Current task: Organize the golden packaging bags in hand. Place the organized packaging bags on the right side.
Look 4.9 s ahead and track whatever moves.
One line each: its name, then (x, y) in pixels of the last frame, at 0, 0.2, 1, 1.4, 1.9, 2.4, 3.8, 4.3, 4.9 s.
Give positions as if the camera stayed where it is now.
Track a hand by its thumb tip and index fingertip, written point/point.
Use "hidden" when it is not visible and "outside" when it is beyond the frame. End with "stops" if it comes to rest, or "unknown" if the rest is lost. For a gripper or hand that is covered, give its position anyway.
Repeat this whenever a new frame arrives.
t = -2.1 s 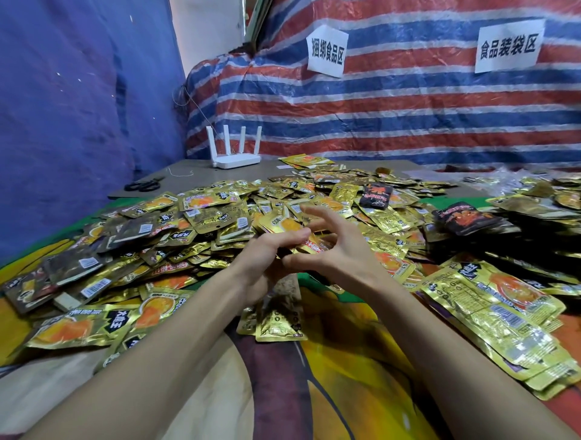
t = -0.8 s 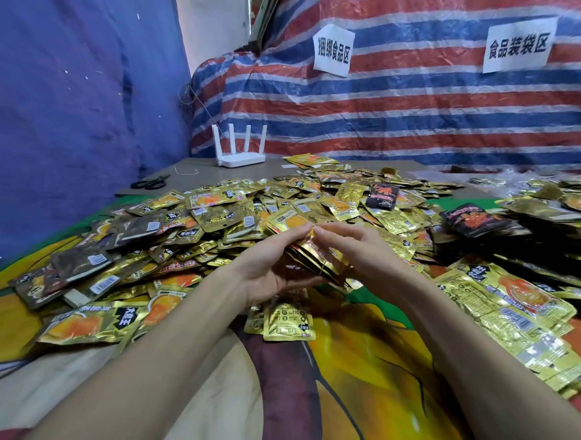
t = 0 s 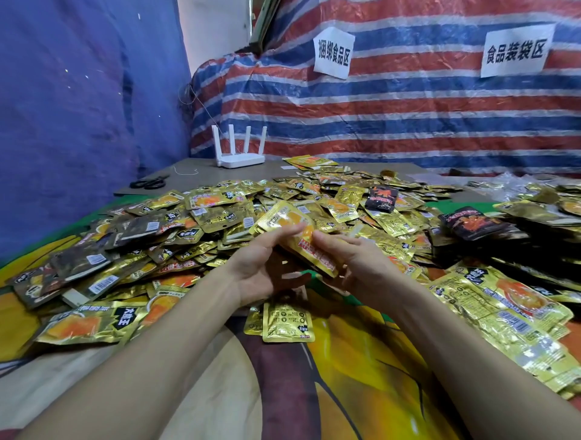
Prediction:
stack of golden snack bags with red lettering: (300, 238) (305, 229) (307, 243) (307, 241) (328, 238) (483, 233) (525, 289) stops
left hand: (307, 224)/(321, 240) (278, 197)/(306, 221) (295, 239)/(323, 223) (287, 229)/(318, 220) (309, 218)/(321, 231) (334, 246)/(332, 251) (309, 260)/(296, 209) (324, 255)/(327, 219) (303, 231)/(323, 219)
right hand: (312, 237)/(308, 246) (330, 223)/(323, 230) (331, 212)/(316, 222) (328, 210)/(313, 223) (345, 212)/(336, 232) (488, 213)/(500, 231) (324, 273)/(357, 215) (337, 261)/(360, 247) (362, 257)/(363, 248)

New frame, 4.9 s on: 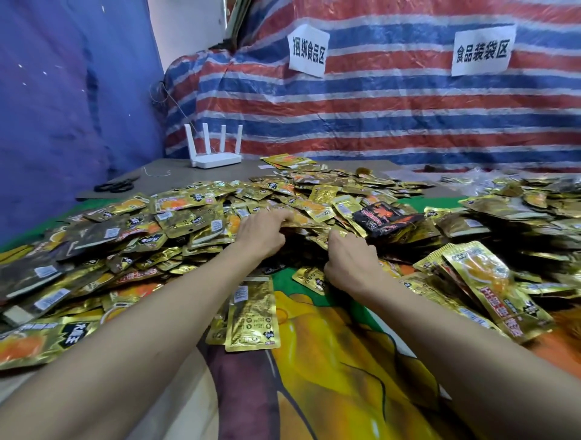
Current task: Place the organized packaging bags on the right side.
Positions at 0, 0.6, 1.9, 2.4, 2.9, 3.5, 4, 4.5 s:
stack of golden snack bags with orange pictures: (304, 234) (283, 202) (282, 246) (289, 249) (287, 254) (310, 277) (306, 273) (306, 273)
left hand: (274, 232)/(295, 219) (247, 185)/(236, 186) (298, 230)/(270, 192) (312, 244)/(301, 203) (305, 260)/(301, 221) (335, 282)/(338, 246) stops
right hand: (333, 256)/(334, 247) (323, 226)/(321, 219) (287, 225)/(273, 234) (297, 229)/(277, 213) (286, 240)/(272, 244) (447, 283)/(438, 281) (570, 308)/(577, 306) (567, 291)/outside

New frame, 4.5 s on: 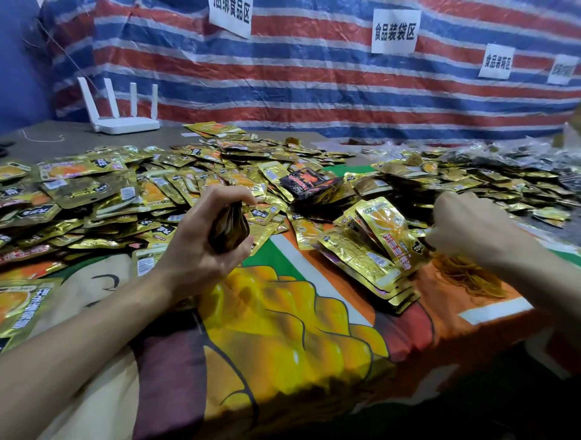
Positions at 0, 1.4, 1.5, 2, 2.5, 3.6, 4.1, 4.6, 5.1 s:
stack of golden snack bags with orange pictures: (229, 231) (157, 213) (159, 213) (161, 211) (130, 188) (102, 170) (125, 178) (129, 177) (165, 185)
thin yellow rubber band: hidden (190, 200) (193, 200) (207, 169) (174, 189) hidden hidden hidden hidden
left hand: (255, 238)/(255, 204) (188, 200)/(187, 172) (189, 203)/(188, 173) (192, 190)/(187, 164) (157, 165)/(135, 131) (130, 144)/(96, 115) (116, 144)/(122, 149) (115, 143)/(128, 156) (163, 162)/(150, 160)
right hand: (442, 231)/(449, 227) (192, 202)/(188, 209) (206, 191)/(201, 200) (207, 173)/(196, 152) (177, 206)/(173, 189) (153, 205)/(149, 187) (163, 199)/(170, 182) (168, 197)/(165, 187) (178, 200)/(195, 172)

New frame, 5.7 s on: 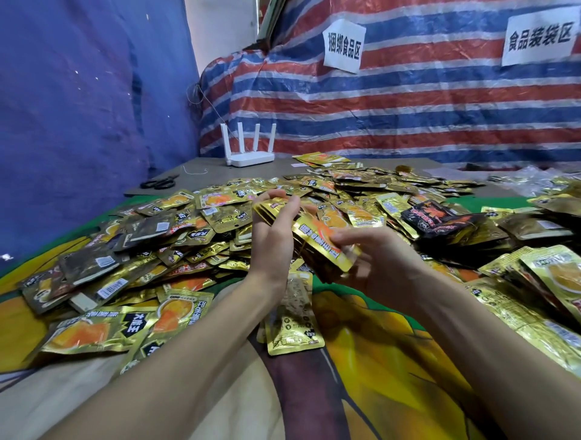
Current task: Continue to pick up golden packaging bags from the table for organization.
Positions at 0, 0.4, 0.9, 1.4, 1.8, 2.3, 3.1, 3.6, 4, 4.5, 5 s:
stack of golden snack bags with orange pictures: (307, 234) (312, 246) (335, 242) (537, 227) (560, 210) (498, 235) (497, 254) stops
thick bunch of golden snack bags: hidden hidden hidden hidden hidden hidden hidden (291, 220) (288, 219) (300, 211) (308, 195)
left hand: (297, 200)/(290, 197) (321, 211)/(312, 198) (333, 208)/(308, 185) (432, 258)/(416, 192) (423, 278)/(419, 243) (416, 281)/(418, 261) (357, 240)/(355, 202) (282, 245)/(269, 211) (260, 216)/(263, 216) (272, 193)/(272, 189) (252, 178)/(250, 172)
right hand: (330, 245)/(313, 241) (320, 267)/(301, 247) (322, 231)/(325, 216) (500, 213)/(528, 185) (575, 220)/(562, 186) (496, 254)/(491, 216) (373, 226)/(377, 184) (312, 244)/(318, 209) (318, 236)/(307, 208) (340, 221)/(325, 197) (359, 187)/(349, 179)

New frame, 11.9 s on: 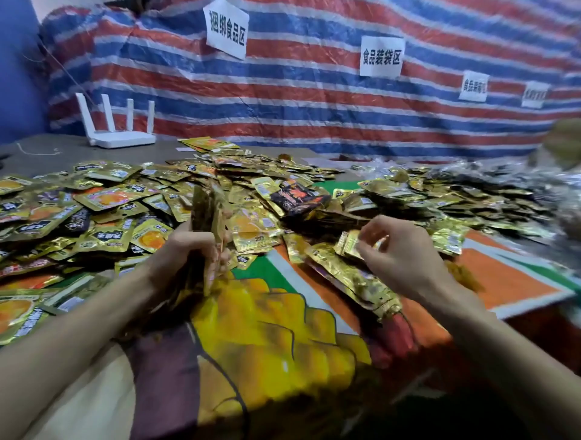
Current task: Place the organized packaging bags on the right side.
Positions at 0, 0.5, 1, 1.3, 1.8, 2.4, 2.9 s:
thick bunch of golden snack bags: hidden hidden (202, 244) (186, 231) (158, 232) (155, 233) (135, 232)
thin yellow rubber band: hidden hidden hidden hidden (180, 205) (190, 213) (186, 218)

